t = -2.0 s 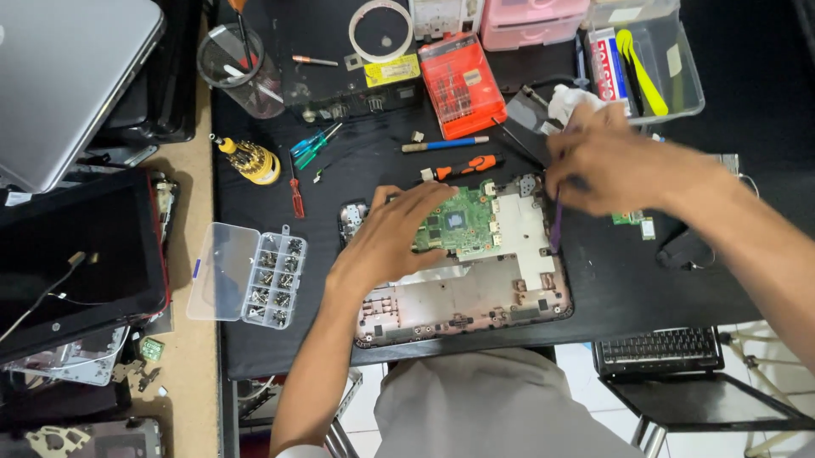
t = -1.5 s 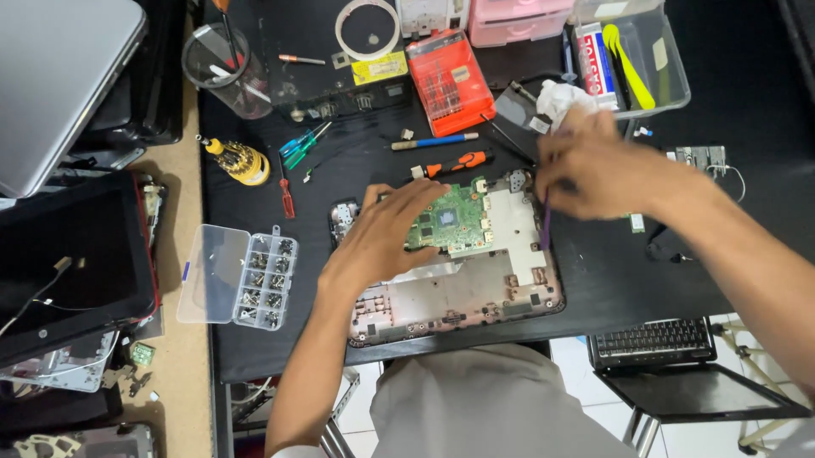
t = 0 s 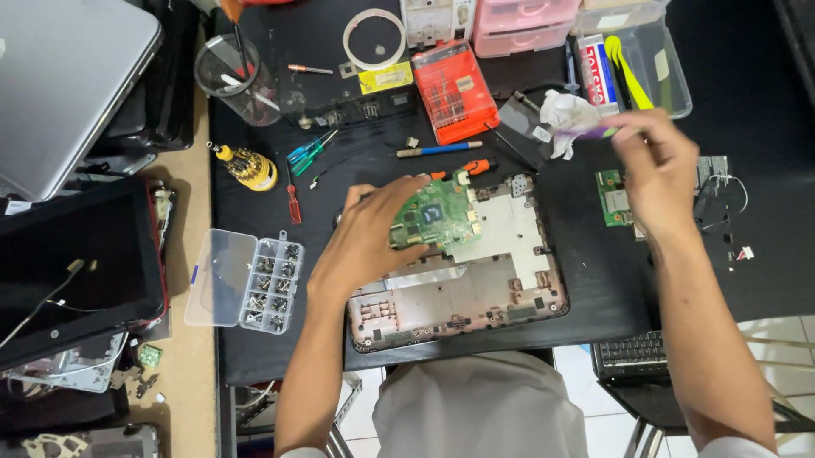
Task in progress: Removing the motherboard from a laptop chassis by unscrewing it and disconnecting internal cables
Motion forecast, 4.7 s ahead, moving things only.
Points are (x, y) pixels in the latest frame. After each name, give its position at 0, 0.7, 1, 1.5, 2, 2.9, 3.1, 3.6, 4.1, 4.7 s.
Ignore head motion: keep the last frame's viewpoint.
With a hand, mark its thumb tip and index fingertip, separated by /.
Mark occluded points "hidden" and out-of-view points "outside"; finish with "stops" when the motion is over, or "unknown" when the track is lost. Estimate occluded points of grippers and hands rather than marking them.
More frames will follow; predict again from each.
green laptop motherboard: (429, 215) (451, 220) (450, 222) (449, 223) (449, 225) (448, 227) (450, 227) (448, 227) stops
purple toothbrush: (599, 131) (495, 174) (510, 175) (490, 192) (493, 191) (497, 182) (506, 176) (505, 185) (489, 224) (500, 205)
left hand: (428, 248)/(430, 180) (440, 252)/(441, 179) (443, 253)/(446, 177) (442, 257)/(446, 179) (442, 260)/(447, 181) (443, 263)/(448, 182) (442, 263)/(448, 183) (442, 264)/(448, 184) stops
right hand: (617, 128)/(606, 122) (494, 169)/(505, 160) (509, 170)/(518, 156) (489, 182)/(502, 176) (492, 181)/(504, 174) (499, 178)/(507, 171) (505, 164)/(522, 168) (502, 174)/(516, 172) (488, 224)/(488, 210) (500, 208)/(506, 195)

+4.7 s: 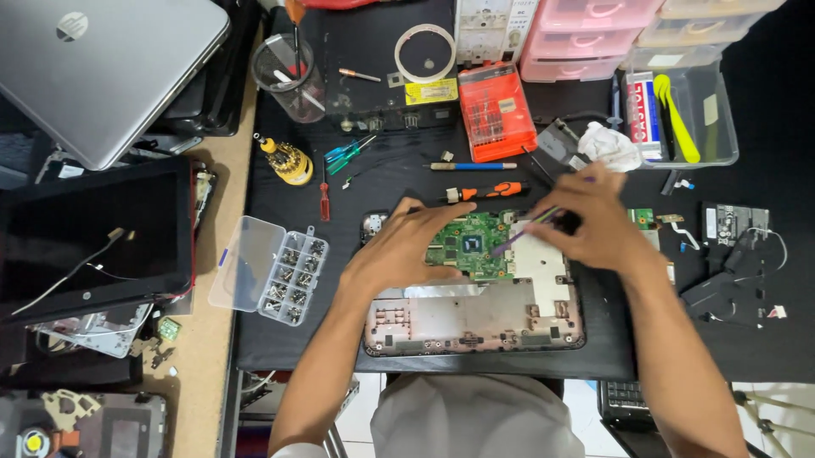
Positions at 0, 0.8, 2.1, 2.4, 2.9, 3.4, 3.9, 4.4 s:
purple toothbrush: (527, 229) (519, 218) (528, 209) (536, 207) (507, 214) (507, 209) (510, 212) (530, 205)
right hand: (526, 232)/(534, 221) (521, 219)/(529, 210) (524, 215)/(532, 205) (535, 207)/(545, 200) (505, 216)/(513, 206) (504, 212)/(514, 204) (508, 217)/(518, 209) (526, 206)/(539, 200)

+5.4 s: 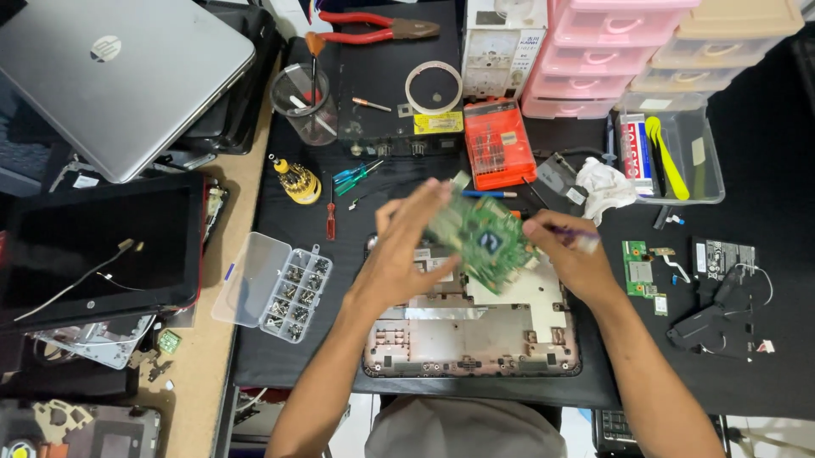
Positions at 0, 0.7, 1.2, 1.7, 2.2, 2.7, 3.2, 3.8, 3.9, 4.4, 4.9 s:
green laptop motherboard: (483, 238) (459, 249) (460, 276) (460, 276) (459, 276) (461, 274) (460, 274) (464, 275) (467, 277) (468, 267) (469, 270)
purple toothbrush: (567, 234) (522, 263) (509, 263) (525, 242) (518, 234) (523, 229) (526, 234) (530, 231) (514, 238) (514, 243) (527, 236)
left hand: (464, 262)/(451, 193) (479, 297)/(459, 196) (456, 326)/(480, 231) (456, 327)/(481, 235) (453, 325)/(479, 236) (454, 325)/(478, 238) (451, 324)/(477, 239) (459, 326)/(481, 243) (460, 327)/(486, 247) (465, 315)/(484, 244) (468, 319)/(485, 246)
right hand: (525, 228)/(521, 244) (492, 253)/(490, 261) (504, 266)/(516, 257) (508, 256)/(515, 245) (518, 237)/(522, 227) (519, 231)/(526, 223) (520, 234)/(528, 226) (535, 230)/(544, 222) (518, 241)/(527, 231) (514, 240)/(525, 233) (527, 234)/(541, 226)

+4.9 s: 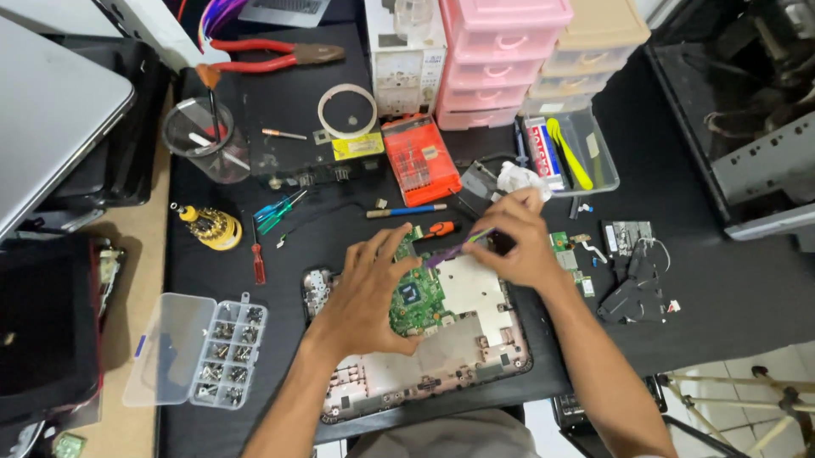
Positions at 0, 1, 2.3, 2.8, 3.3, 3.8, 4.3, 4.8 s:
purple toothbrush: (461, 247) (452, 276) (454, 282) (455, 280) (446, 291) (465, 282) (476, 330) (470, 342)
left hand: (419, 340)/(422, 266) (413, 334)/(413, 260) (416, 338)/(418, 262) (427, 329)/(416, 254) (428, 332)/(418, 249) stops
right hand: (461, 245)/(472, 235) (453, 270)/(460, 259) (457, 282)/(458, 270) (459, 276)/(458, 271) (447, 292)/(451, 282) (472, 279)/(473, 273) (492, 356)/(488, 335) (474, 364)/(474, 345)

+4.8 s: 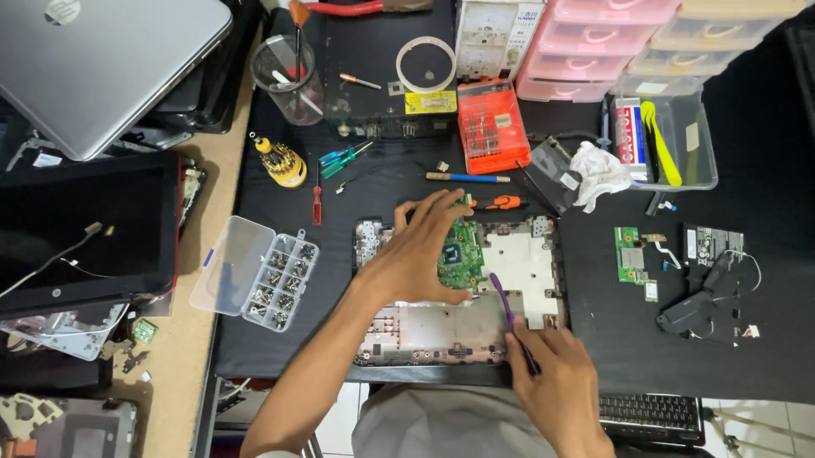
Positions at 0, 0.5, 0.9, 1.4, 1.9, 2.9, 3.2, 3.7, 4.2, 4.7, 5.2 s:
purple toothbrush: (511, 319) (503, 316) (491, 321) (484, 317) (481, 299) (513, 241) (509, 245) (516, 209) (519, 204) (508, 214) (498, 217)
right hand: (511, 341)/(515, 323) (503, 345)/(507, 324) (492, 348)/(494, 332) (490, 345)/(491, 329) (484, 328)/(488, 306) (530, 245)/(514, 247) (527, 250)/(510, 248) (520, 221)/(506, 215) (528, 209)/(518, 201) (515, 217)/(504, 212) (505, 223)/(494, 217)

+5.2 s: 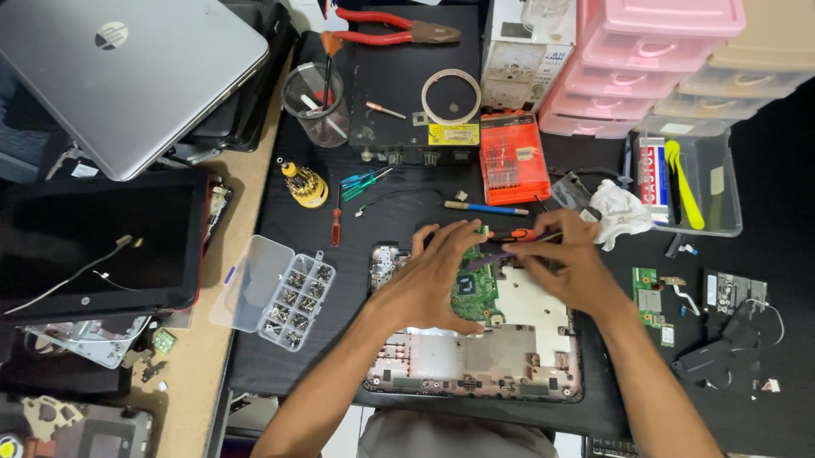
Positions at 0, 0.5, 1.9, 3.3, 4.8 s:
green laptop motherboard: (467, 282) (466, 284) (468, 259) (470, 280) (469, 282)
purple toothbrush: (514, 251) (509, 260) (533, 285) (530, 253) (531, 257)
left hand: (483, 337)/(487, 241) (483, 334)/(487, 239) (501, 310)/(470, 220) (476, 323)/(480, 252) (473, 320)/(477, 256)
right hand: (521, 257)/(510, 251) (520, 269)/(509, 261) (510, 272)/(505, 276) (525, 258)/(542, 244) (544, 252)/(541, 249)

